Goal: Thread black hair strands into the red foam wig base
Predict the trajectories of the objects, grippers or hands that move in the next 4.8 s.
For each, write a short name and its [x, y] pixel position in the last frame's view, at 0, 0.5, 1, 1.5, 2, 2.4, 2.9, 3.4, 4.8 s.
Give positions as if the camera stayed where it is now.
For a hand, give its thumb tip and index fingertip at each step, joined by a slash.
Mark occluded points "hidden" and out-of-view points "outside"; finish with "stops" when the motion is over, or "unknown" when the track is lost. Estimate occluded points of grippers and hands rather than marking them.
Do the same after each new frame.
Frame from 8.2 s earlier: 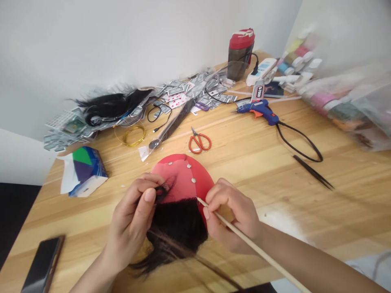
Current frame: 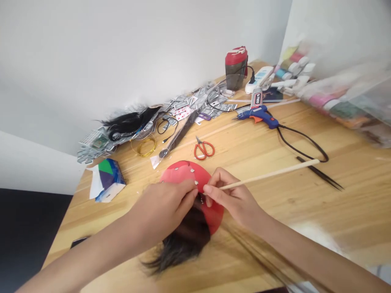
long wooden hook needle: [263, 177] [256, 175] [249, 171] [258, 193] [237, 215] [255, 193] [257, 189] [266, 203] [245, 178]
small bundle of black hair strands: hidden hidden hidden [178, 203] [180, 201] [176, 197] [164, 190] stops
left hand: [191, 191]/[191, 199] [185, 198]/[183, 207] [182, 212]/[188, 221] [176, 201]/[186, 205] [178, 203]/[187, 201] [174, 193]/[186, 197] [161, 177]/[167, 196] stops
right hand: [202, 185]/[210, 195] [202, 183]/[209, 193] [202, 180]/[210, 190] [205, 190]/[210, 197] [209, 202]/[209, 205] [205, 191]/[216, 200] [204, 192]/[211, 200] [201, 192]/[206, 201] [197, 184]/[210, 195]

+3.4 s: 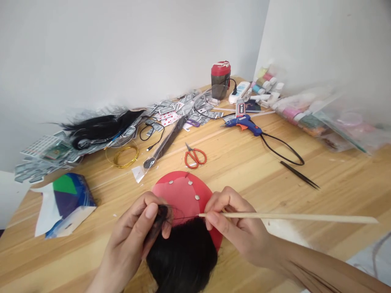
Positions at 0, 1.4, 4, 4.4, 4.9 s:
long wooden hook needle: [286, 216] [259, 189] [290, 284] [244, 268] outside
small bundle of black hair strands: [161, 215] [163, 212] [136, 218] [175, 216] [138, 231]
left hand: [159, 199]/[161, 222] [161, 199]/[163, 219] [129, 224]/[132, 236] [168, 221]/[179, 213] [190, 261]/[188, 271]
right hand: [210, 211]/[213, 220] [205, 202]/[217, 211] [229, 210]/[236, 215] [208, 216]/[214, 231] [243, 278]/outside

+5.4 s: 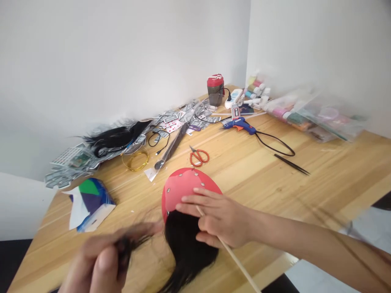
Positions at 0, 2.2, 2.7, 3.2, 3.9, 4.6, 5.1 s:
long wooden hook needle: [229, 250] [228, 132] [161, 195] [173, 199] [211, 186] [220, 138] [224, 142]
small bundle of black hair strands: hidden [46, 184] [97, 162] [145, 176] [146, 180] [137, 162] [123, 160]
right hand: [194, 234]/[201, 230] [192, 120]/[204, 135] [137, 181]/[146, 186] [139, 173]/[151, 179] [147, 174]/[166, 183] [165, 138]/[178, 152] [169, 134]/[182, 146]

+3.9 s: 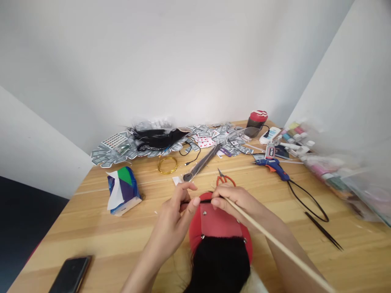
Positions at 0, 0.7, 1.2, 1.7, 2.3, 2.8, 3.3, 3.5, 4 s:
long wooden hook needle: [272, 239] [286, 198] [286, 200] [278, 198] [222, 236] [225, 238] [224, 239] [226, 235] [218, 241]
small bundle of black hair strands: [200, 201] [197, 183] [184, 176] [122, 169] [202, 190] [198, 197] [197, 198] [197, 200] [177, 207]
left hand: [197, 197]/[198, 193] [177, 182]/[175, 202] [163, 175]/[160, 190] [108, 172]/[115, 177] [200, 189]/[200, 204] [196, 195]/[196, 208] [194, 196]/[198, 188] [193, 195]/[194, 172] [195, 202]/[199, 180]
right hand: [208, 199]/[214, 210] [226, 172]/[229, 185] [229, 168]/[230, 178] [246, 159]/[247, 165] [198, 199]/[203, 203] [207, 197]/[198, 186] [202, 196]/[199, 199] [204, 198]/[201, 204] [199, 205]/[192, 209]

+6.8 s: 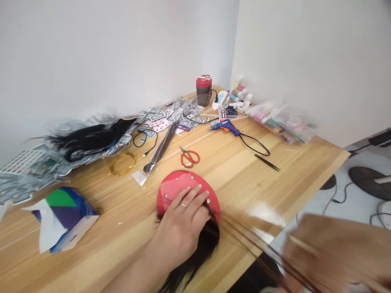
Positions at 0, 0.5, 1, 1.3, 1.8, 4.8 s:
long wooden hook needle: hidden [239, 245] [239, 254] [286, 228] [261, 195] [260, 201]
small bundle of black hair strands: [159, 216] [162, 217] [163, 216] [164, 216] [168, 216] hidden
left hand: [198, 212]/[207, 215] [207, 242]/[211, 239] unknown

